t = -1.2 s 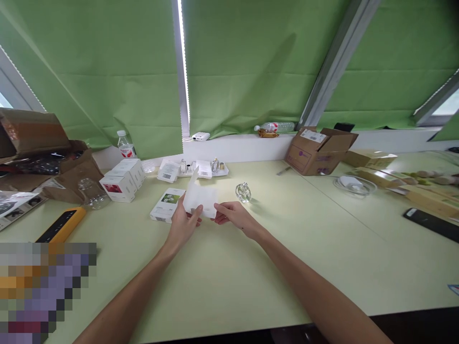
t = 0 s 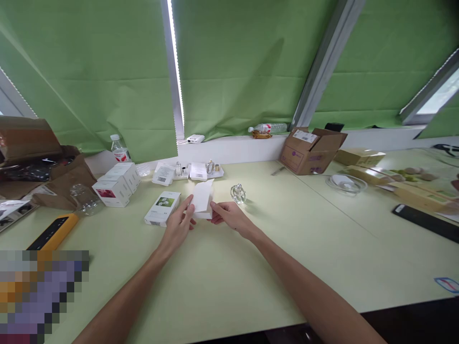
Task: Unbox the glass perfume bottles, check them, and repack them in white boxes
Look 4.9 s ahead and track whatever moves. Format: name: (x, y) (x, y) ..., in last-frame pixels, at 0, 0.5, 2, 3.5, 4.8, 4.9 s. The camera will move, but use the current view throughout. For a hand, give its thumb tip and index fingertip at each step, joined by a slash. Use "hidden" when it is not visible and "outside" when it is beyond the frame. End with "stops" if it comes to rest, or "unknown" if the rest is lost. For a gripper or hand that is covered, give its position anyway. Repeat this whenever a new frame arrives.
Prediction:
plain white cardboard insert: (202, 199) (203, 200) (205, 203) (208, 200) (214, 191) (215, 190)
white printed perfume box: (162, 207) (162, 207) (162, 207) (188, 214) (197, 232) (197, 232)
left hand: (193, 208)/(192, 197) (196, 209)/(193, 198) (193, 209)/(192, 203) (186, 205)/(195, 205) (195, 223)/(198, 204) (196, 224)/(200, 207)
right hand: (213, 202)/(211, 218) (213, 202)/(212, 218) (212, 208)/(211, 211) (216, 204)/(212, 208) (222, 197)/(220, 200) (223, 196)/(221, 199)

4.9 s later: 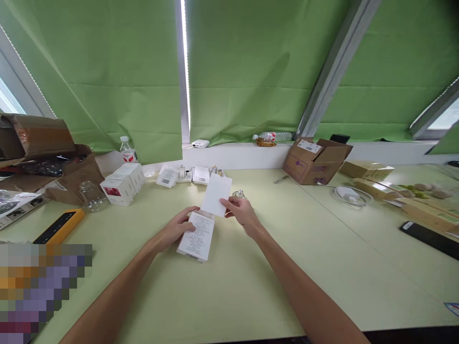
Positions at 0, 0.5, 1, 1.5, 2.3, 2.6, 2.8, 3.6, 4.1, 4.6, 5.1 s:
plain white cardboard insert: (217, 195) (214, 193) (216, 195) (214, 196) (212, 197) (212, 198) (211, 199) (209, 203) (208, 207) stops
white printed perfume box: (196, 235) (208, 239) (211, 239) (204, 236) stops
left hand: (196, 227)/(201, 210) (205, 234)/(208, 218) (206, 233)/(206, 217) (201, 221)/(196, 208) stops
right hand: (223, 201)/(221, 204) (219, 204)/(217, 201) (219, 204)/(219, 202) (219, 204)/(219, 203) (219, 205)/(217, 206) (219, 205)/(217, 205) (219, 205)/(217, 200) (217, 207)/(215, 204) (217, 208)/(217, 215) (216, 210)/(214, 210) (217, 209)/(215, 206)

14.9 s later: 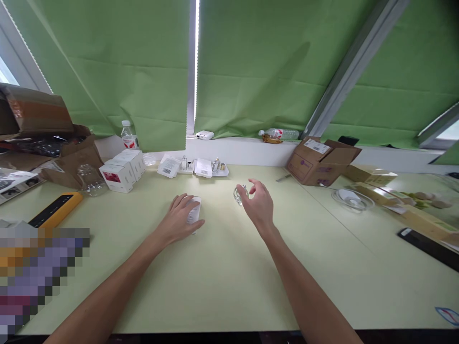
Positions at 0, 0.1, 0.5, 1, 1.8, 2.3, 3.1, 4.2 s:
white printed perfume box: (191, 210) (185, 207) (166, 205) stops
round glass perfume bottle: (240, 194) (240, 194) (241, 195) (228, 198) (207, 211) stops
small silver bottle cap: hidden hidden hidden (247, 194) (247, 194) (244, 197) (225, 208) (223, 209)
left hand: (201, 221)/(200, 206) (196, 216)/(196, 204) (182, 210)/(192, 202) (197, 210)/(203, 206) (208, 222)/(206, 201) stops
right hand: (242, 188)/(249, 182) (242, 191)/(252, 186) (242, 197)/(248, 203) (229, 203)/(238, 212) (227, 200)/(226, 200) (242, 199)/(239, 194) (224, 213)/(223, 210) (225, 213)/(217, 205)

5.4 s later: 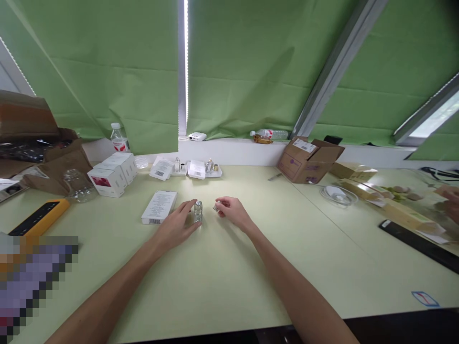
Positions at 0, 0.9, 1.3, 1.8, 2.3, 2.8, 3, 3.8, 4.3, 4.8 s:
small silver bottle cap: (217, 206) (218, 203) (217, 207) (215, 206) (213, 207) (215, 206) (216, 204) (225, 201) stops
right hand: (217, 205)/(214, 203) (218, 202)/(215, 199) (216, 212)/(210, 204) (215, 211)/(211, 207) (213, 212)/(211, 204) (213, 210)/(212, 207) (214, 208)/(213, 206) (222, 204)/(222, 198) (213, 208)/(212, 202) (211, 214)/(209, 210)

